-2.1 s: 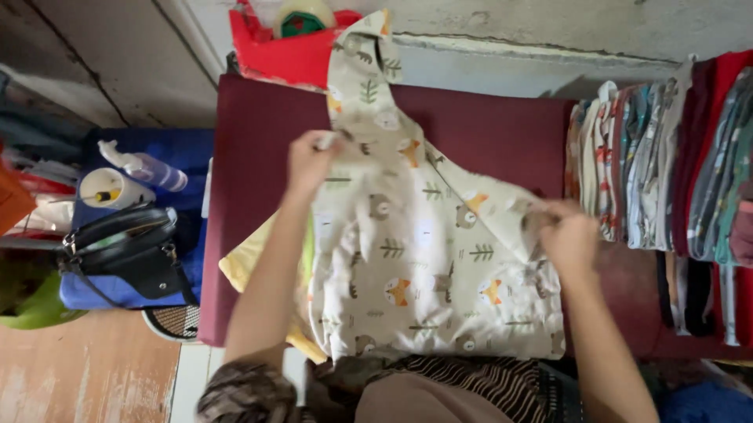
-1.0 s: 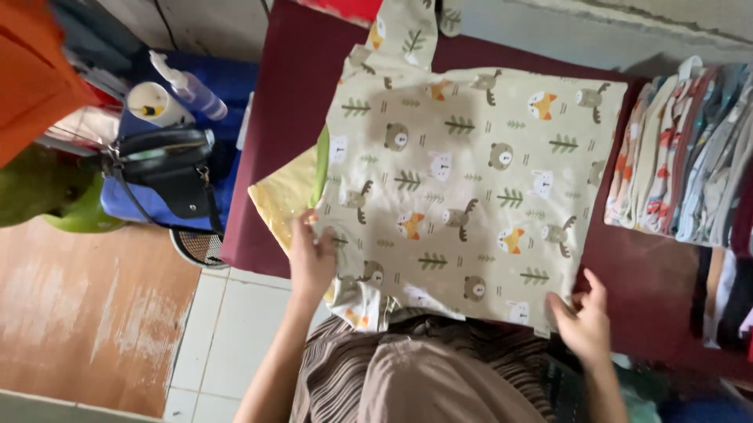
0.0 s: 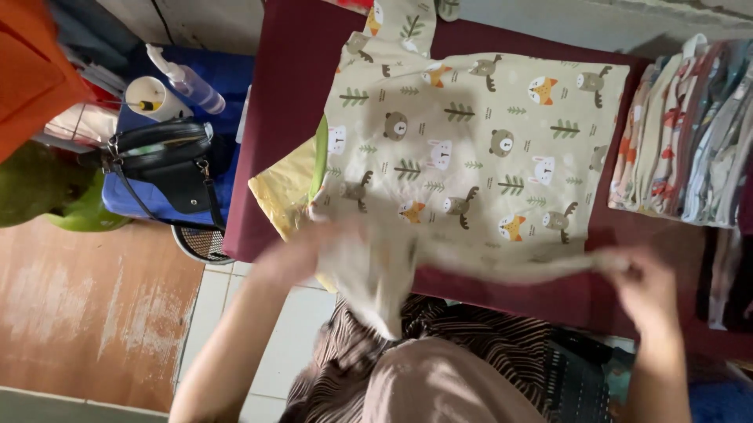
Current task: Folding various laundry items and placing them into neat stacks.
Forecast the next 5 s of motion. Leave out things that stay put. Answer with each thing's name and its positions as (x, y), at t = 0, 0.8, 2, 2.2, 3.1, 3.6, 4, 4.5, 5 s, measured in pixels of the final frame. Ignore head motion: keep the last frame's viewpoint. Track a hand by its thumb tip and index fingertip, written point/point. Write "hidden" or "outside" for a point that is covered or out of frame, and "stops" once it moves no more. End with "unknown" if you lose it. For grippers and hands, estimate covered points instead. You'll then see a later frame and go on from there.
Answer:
beige animal-print shirt with green collar: (453, 170) (449, 160) (438, 169) (436, 162) (434, 161) (441, 152) (443, 160) stops
left hand: (341, 220)/(364, 220) (306, 209)/(299, 197) (340, 210)/(320, 179) (339, 210)/(318, 179) (334, 215)/(326, 188) (321, 216)/(322, 205) (315, 215)/(315, 206) (312, 214)/(300, 196) (307, 217)/(311, 208)
right hand: (604, 267)/(604, 254) (576, 249)/(579, 224) (437, 199)/(451, 173) (349, 157)/(354, 128) (349, 119)/(344, 99) (612, 158)/(617, 159) (450, 200)/(471, 185) (554, 191)/(553, 191) (596, 233)/(601, 208)

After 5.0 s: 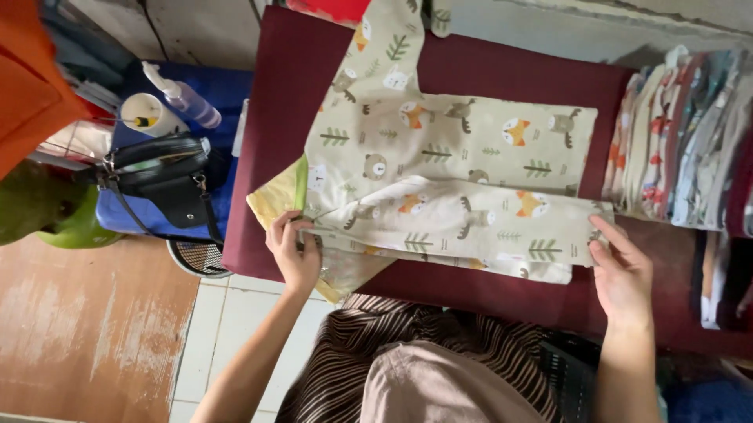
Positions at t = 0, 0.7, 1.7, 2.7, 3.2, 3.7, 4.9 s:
beige animal-print shirt with green collar: (441, 176) (435, 176) (430, 176) (435, 211) (440, 208) (449, 215) (440, 214)
left hand: (307, 235)/(310, 226) (407, 213)/(400, 175) (347, 111)/(355, 89) (303, 201)/(317, 192) (353, 170)/(350, 144) (342, 175)/(337, 145) (422, 97)/(387, 62)
right hand: (588, 246)/(592, 223) (486, 234)/(502, 203) (566, 156)/(566, 145) (564, 264)/(553, 251) (563, 207)/(578, 190) (589, 200)/(600, 192) (512, 212)/(524, 186)

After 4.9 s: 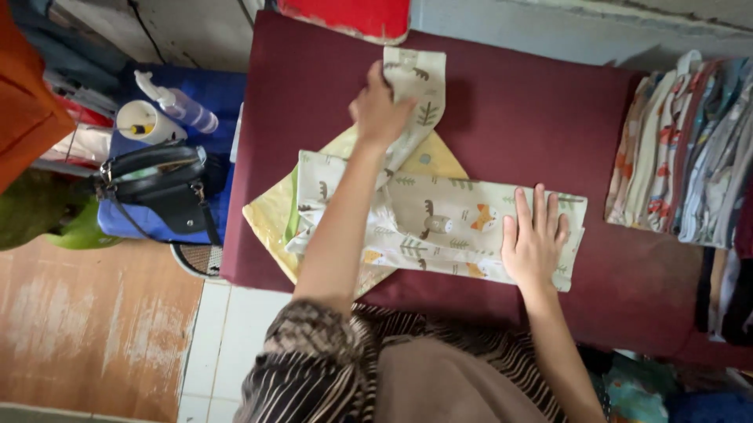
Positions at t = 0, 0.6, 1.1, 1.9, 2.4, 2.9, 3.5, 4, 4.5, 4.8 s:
beige animal-print shirt with green collar: (433, 221) (438, 224) (436, 216) (436, 217) (437, 223) (434, 217) (540, 288) (461, 243) stops
left hand: (413, 98)/(375, 62) (357, 206)/(363, 184) (334, 173)/(326, 166) (339, 170)/(323, 167) (413, 221)/(394, 177) (399, 216)/(374, 169) (513, 264)/(519, 236) (414, 224)/(417, 204) (414, 218)/(417, 203) (427, 229)/(430, 204)
right hand: (507, 218)/(520, 191) (402, 354)/(398, 345) (573, 230)/(580, 213) (560, 250)/(563, 219) (492, 223)/(515, 193) (553, 253)/(570, 232) (600, 333)/(632, 294) (474, 282)/(494, 247) (480, 256)/(501, 227) (462, 201)/(482, 134)

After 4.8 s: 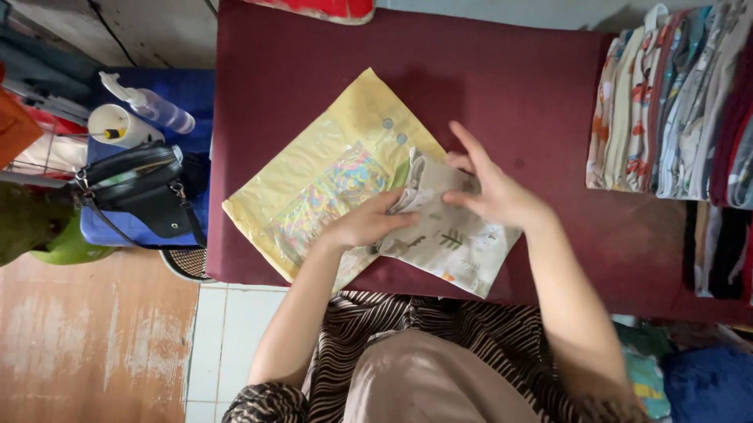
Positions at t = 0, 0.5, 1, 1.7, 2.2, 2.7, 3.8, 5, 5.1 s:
beige animal-print shirt with green collar: (449, 226) (452, 229) (459, 227) (457, 223) (460, 226) (453, 226) (389, 180) (375, 167) (372, 164)
left hand: (416, 218)/(418, 194) (400, 199)/(405, 195) (409, 217)/(404, 208) (401, 230)/(394, 198) (434, 205)/(437, 171) (423, 262)/(426, 211) (317, 178)/(356, 164) (320, 149)/(317, 157) (332, 155)/(314, 154)
right hand: (447, 187)/(462, 119) (443, 201)/(414, 178) (433, 190)/(433, 176) (421, 171)/(427, 155) (475, 224)/(491, 196) (488, 236)/(531, 213) (452, 221)/(464, 186) (415, 201)/(418, 163) (423, 200)/(439, 161)

